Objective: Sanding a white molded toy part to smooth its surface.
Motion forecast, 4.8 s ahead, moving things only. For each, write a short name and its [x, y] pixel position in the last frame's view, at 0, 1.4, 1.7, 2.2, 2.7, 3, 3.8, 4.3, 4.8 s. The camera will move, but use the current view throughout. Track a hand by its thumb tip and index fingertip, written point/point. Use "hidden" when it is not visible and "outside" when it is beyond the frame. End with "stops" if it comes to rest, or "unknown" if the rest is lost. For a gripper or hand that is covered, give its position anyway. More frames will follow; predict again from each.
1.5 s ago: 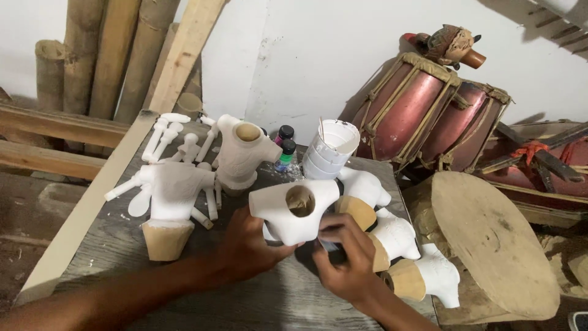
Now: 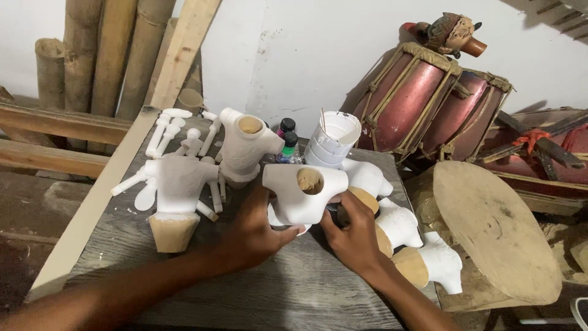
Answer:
white molded toy torso: [303, 194] [298, 207] [288, 206] [293, 229] [290, 219] [293, 234] [287, 238] [287, 235] [293, 233]
gray sandpaper piece: [334, 211] hidden hidden [323, 232] [326, 230] [327, 229] [323, 242] [325, 248] [327, 253]
left hand: [301, 229]/[283, 186] [306, 240]/[289, 182] [297, 232]/[291, 187] [301, 233]/[304, 196] [295, 226]/[292, 194] [293, 247]/[295, 192] [292, 253]/[287, 197] [298, 251]/[282, 194] [302, 263]/[290, 203]
right hand: [323, 208]/[325, 208] [334, 220]/[332, 211] [331, 224]/[318, 212] [327, 232]/[320, 215] [327, 227]/[315, 208] [335, 234]/[319, 215] [327, 248]/[320, 235] [320, 255]/[316, 243] [331, 262]/[323, 250]

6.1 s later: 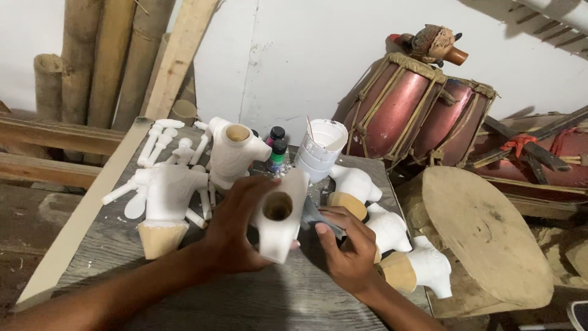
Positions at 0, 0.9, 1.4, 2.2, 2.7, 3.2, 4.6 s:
white molded toy torso: [280, 215] [284, 203] [285, 203] [290, 204] [288, 202] [286, 201] [280, 225]
gray sandpaper piece: [319, 219] [321, 223] [323, 223] [337, 210] [330, 214] [327, 216] [289, 249]
left hand: [298, 247]/[275, 183] [293, 232]/[282, 180] [291, 233]/[280, 177] [295, 236]/[283, 179] [294, 235]/[282, 177] [293, 235]/[280, 177] [283, 232]/[279, 192]
right hand: [320, 226]/[319, 216] [311, 225]/[316, 224] [313, 224]/[318, 222] [346, 219]/[348, 191] [322, 230]/[336, 200] [319, 232]/[331, 203] [290, 277]/[277, 266]

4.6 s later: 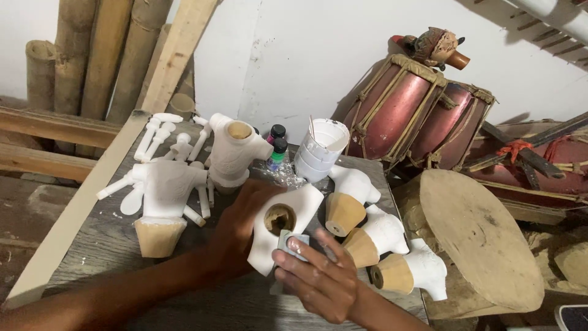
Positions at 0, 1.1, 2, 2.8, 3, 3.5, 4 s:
gray sandpaper piece: [292, 250] [283, 261] [317, 217] [305, 238] [298, 243] [318, 222] [314, 220]
left hand: [286, 233]/[283, 192] [283, 235]/[282, 190] [286, 233]/[285, 191] [282, 223]/[283, 187] [277, 219]/[283, 188] [284, 232]/[284, 190] [285, 233]/[288, 192]
right hand: [292, 279]/[280, 267] [284, 289]/[271, 282] [317, 249]/[302, 232] [310, 256]/[299, 241] [289, 268]/[292, 267] [304, 253]/[303, 236] [323, 247]/[305, 236]

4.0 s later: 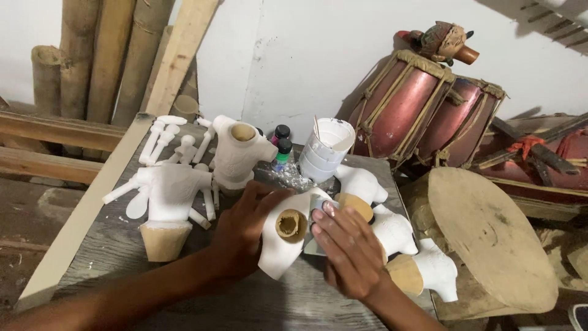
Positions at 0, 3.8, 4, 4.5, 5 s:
white molded toy torso: [289, 231] [288, 236] [290, 236] [286, 229] [292, 254]
gray sandpaper piece: [317, 221] [323, 218] [343, 225] [344, 239] [336, 235]
left hand: [288, 234]/[291, 193] [287, 229]/[289, 197] [285, 229]/[290, 205] [286, 223]/[298, 218] [289, 246]/[294, 223]
right hand: [326, 249]/[309, 238] [328, 234]/[323, 225] [352, 236]/[350, 230] [357, 256]/[347, 241] [352, 253]/[342, 236]

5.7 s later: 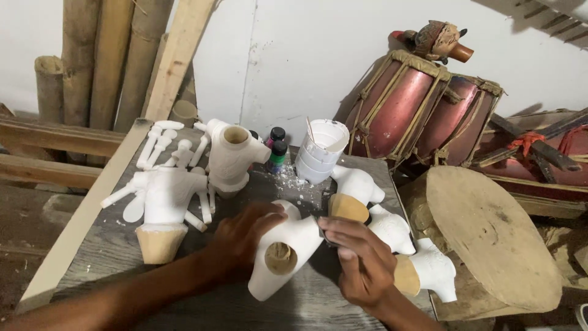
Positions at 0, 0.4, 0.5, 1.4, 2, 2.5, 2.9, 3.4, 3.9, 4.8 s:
gray sandpaper piece: [326, 234] [330, 226] [326, 235] [328, 220] [332, 223] [326, 217] [336, 231] [332, 227] [332, 231] [327, 218]
left hand: [280, 240]/[279, 216] [282, 240]/[282, 214] [281, 255]/[284, 219] [279, 248]/[280, 211] stops
right hand: [342, 247]/[329, 236] [338, 236]/[322, 219] [341, 245]/[326, 233] [337, 231]/[321, 217] [338, 228]/[320, 218] [335, 228]/[319, 215] [342, 236]/[326, 228] [343, 232]/[324, 224] [344, 237]/[325, 226] [337, 227]/[319, 215]

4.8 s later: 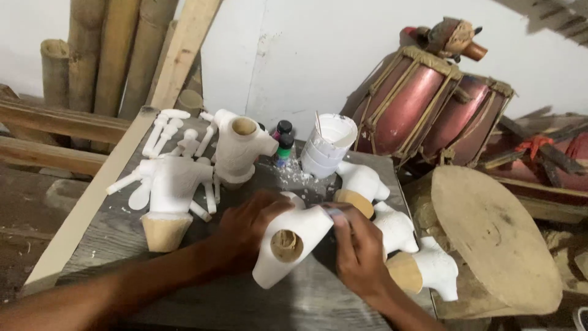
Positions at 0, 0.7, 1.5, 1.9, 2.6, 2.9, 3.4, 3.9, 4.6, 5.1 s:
white molded toy torso: [290, 242] [290, 244] [287, 244] [288, 242] [286, 244] [282, 234] [280, 212] [289, 223] [291, 223] [283, 202]
gray sandpaper piece: [334, 212] [341, 224] [337, 219] [324, 225] [323, 213] [327, 221] [315, 208] [319, 212] [317, 205] [335, 224]
left hand: [284, 242]/[287, 205] [283, 241]/[286, 207] [287, 239]/[292, 205] [286, 241]/[292, 212] [285, 241]/[286, 210] [297, 264]/[278, 201] [299, 241]/[286, 188] [300, 255]/[296, 211] [294, 242]/[305, 231] [295, 228]/[295, 203]
right hand: [344, 223]/[325, 209] [348, 232]/[332, 220] [360, 227]/[343, 218] [355, 253]/[340, 236] [340, 240]/[331, 221] [331, 249]/[327, 230] [320, 236]/[304, 210] [316, 225]/[321, 198] [310, 229]/[326, 181] [339, 221]/[343, 220]

